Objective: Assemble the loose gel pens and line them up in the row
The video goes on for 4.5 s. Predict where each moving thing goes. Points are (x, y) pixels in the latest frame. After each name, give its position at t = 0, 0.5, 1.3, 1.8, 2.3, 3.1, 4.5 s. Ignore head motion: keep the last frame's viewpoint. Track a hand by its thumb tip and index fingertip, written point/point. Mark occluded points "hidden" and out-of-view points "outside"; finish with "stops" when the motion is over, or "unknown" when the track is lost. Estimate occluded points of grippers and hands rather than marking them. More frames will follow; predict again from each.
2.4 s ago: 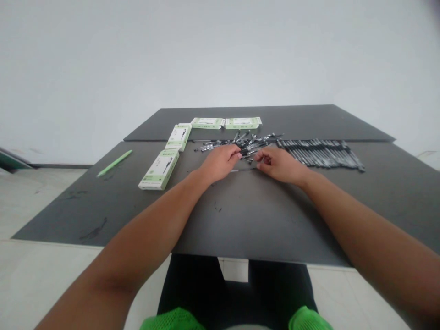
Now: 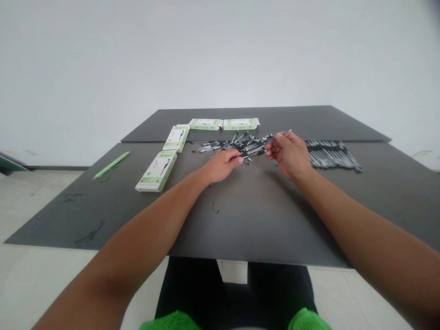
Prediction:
thin gel ink refill: (277, 140) (276, 140) (270, 142) (256, 151) (254, 154) hidden hidden
small pen tip cone: hidden hidden hidden hidden hidden (249, 161) (258, 150)
right hand: (273, 132)/(277, 138) (272, 133)/(275, 139) (265, 138)/(269, 143) (249, 156)/(251, 158) (263, 154)/(262, 150) (254, 167)/(242, 163) (255, 148)/(257, 150)

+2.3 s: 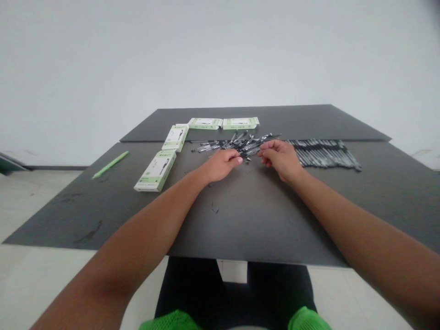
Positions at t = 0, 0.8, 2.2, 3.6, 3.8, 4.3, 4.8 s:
small pen tip cone: hidden (248, 161) (257, 150) (252, 154) (252, 154) (250, 156) hidden
right hand: (262, 154)/(261, 149) (253, 166)/(241, 163) (254, 148)/(257, 149) (250, 155)/(251, 153) (250, 157)/(251, 153) (247, 159)/(251, 157) (248, 159)/(251, 162)

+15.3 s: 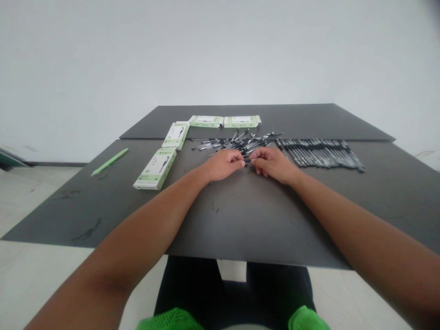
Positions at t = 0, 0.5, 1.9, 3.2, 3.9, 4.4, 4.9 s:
clear gel pen barrel with black grip: (245, 159) (245, 158) (245, 158) (245, 153) (237, 152) stops
left hand: (244, 164)/(242, 167) (244, 163)/(241, 166) (246, 165)/(243, 167) (238, 153)/(236, 157) stops
right hand: (251, 163)/(251, 162) (251, 161)/(252, 161) (253, 161)/(252, 156) (259, 150)/(260, 149) (247, 169)/(243, 171) (252, 166)/(249, 165) (254, 160)/(251, 161)

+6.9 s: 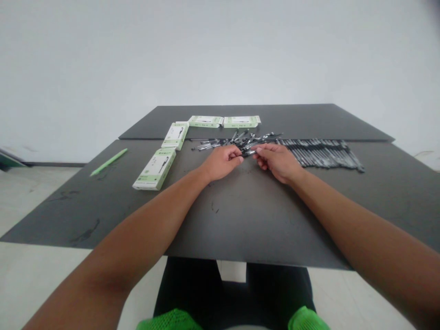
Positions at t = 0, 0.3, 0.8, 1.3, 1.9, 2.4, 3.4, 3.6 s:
clear gel pen barrel with black grip: (245, 154) (245, 154) (246, 154) (246, 154) (248, 154) (248, 152) (282, 157) (282, 155)
right hand: (253, 151)/(252, 151) (252, 151)/(251, 153) (252, 152)/(252, 154) (251, 152)/(251, 155) (251, 151)/(251, 153) (248, 154)/(249, 153) (279, 149)/(280, 146) (279, 150)/(280, 149)

